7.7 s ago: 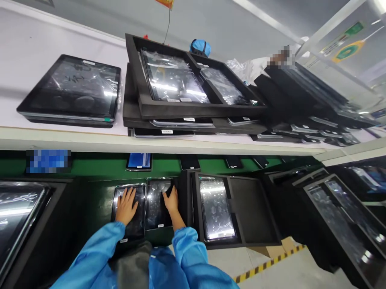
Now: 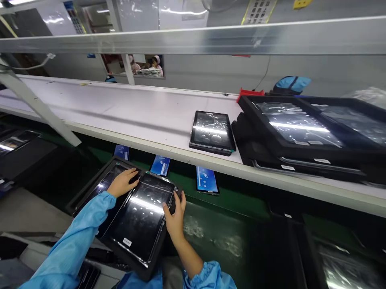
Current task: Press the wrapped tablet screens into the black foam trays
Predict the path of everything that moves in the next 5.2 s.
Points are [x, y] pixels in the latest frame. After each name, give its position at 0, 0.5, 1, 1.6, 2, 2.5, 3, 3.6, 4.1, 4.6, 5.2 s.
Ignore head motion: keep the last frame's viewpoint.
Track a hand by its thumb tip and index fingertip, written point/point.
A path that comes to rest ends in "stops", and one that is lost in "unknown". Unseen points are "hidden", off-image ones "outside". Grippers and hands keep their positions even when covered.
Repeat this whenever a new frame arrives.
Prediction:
black foam tray: [125, 215] [121, 211] [119, 214] [126, 210] [125, 210] [124, 209] stops
wrapped tablet with two labels: [104, 186] [104, 189] [104, 189] [110, 197] [111, 197] [108, 198] [104, 194] [108, 198] [106, 201] [104, 198] [103, 198]
left hand: [138, 180]/[138, 172] [138, 180]/[141, 173] [138, 180]/[140, 172] [87, 196]/[86, 192] [89, 196]/[86, 195] [86, 196]/[84, 190] [135, 179]/[139, 172] [135, 181]/[137, 176] stops
right hand: [166, 203]/[174, 192] [166, 202]/[173, 190] [166, 203]/[174, 191] [160, 211]/[171, 197] [159, 207]/[169, 194] [159, 207]/[170, 191] [162, 202]/[171, 189] stops

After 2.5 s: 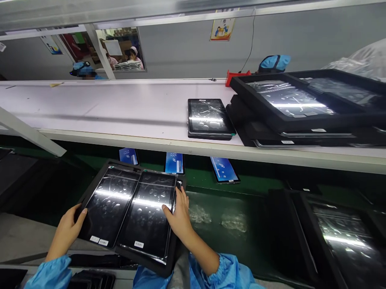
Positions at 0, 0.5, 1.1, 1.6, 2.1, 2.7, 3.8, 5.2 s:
black foam tray: [131, 214] [127, 215] [132, 209] [132, 208] [132, 213] [133, 213] [134, 213] [251, 222]
left hand: [86, 208]/[82, 202] [137, 180]/[139, 172] [136, 183]/[138, 177] stops
right hand: [167, 204]/[175, 186] [170, 199]/[176, 184] [170, 199]/[176, 185] [170, 199]/[176, 185] [170, 199]/[175, 185] [169, 200]/[176, 185] [169, 199]/[175, 185] [155, 213]/[170, 191]

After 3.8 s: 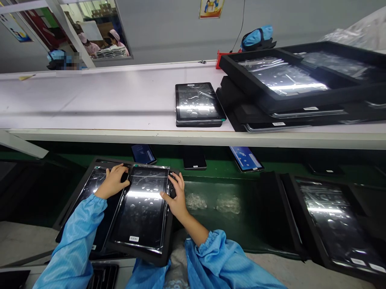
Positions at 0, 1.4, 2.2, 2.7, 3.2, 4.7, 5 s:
black foam tray: [119, 210] [242, 208] [242, 208] [242, 208] [242, 208] [117, 218] [103, 215]
wrapped tablet with one label: [142, 208] [139, 211] [239, 217] hidden hidden hidden hidden
wrapped tablet with two labels: [98, 205] hidden hidden [244, 222] [246, 218] [244, 210] [244, 210]
wrapped tablet with two labels: hidden hidden hidden [237, 199] [237, 199] [143, 217] [137, 212]
right hand: [162, 191]/[168, 177] [148, 206]/[163, 183] [253, 211]/[251, 204] [267, 227]/[251, 222] [255, 234]/[259, 225] [170, 197]/[170, 185] [170, 196]/[169, 185]

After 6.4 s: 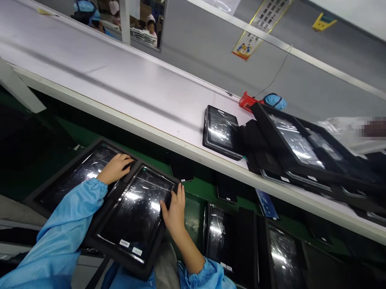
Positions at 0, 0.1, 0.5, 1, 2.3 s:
black foam tray: [109, 202] [112, 204] [110, 205] [105, 213] [119, 216]

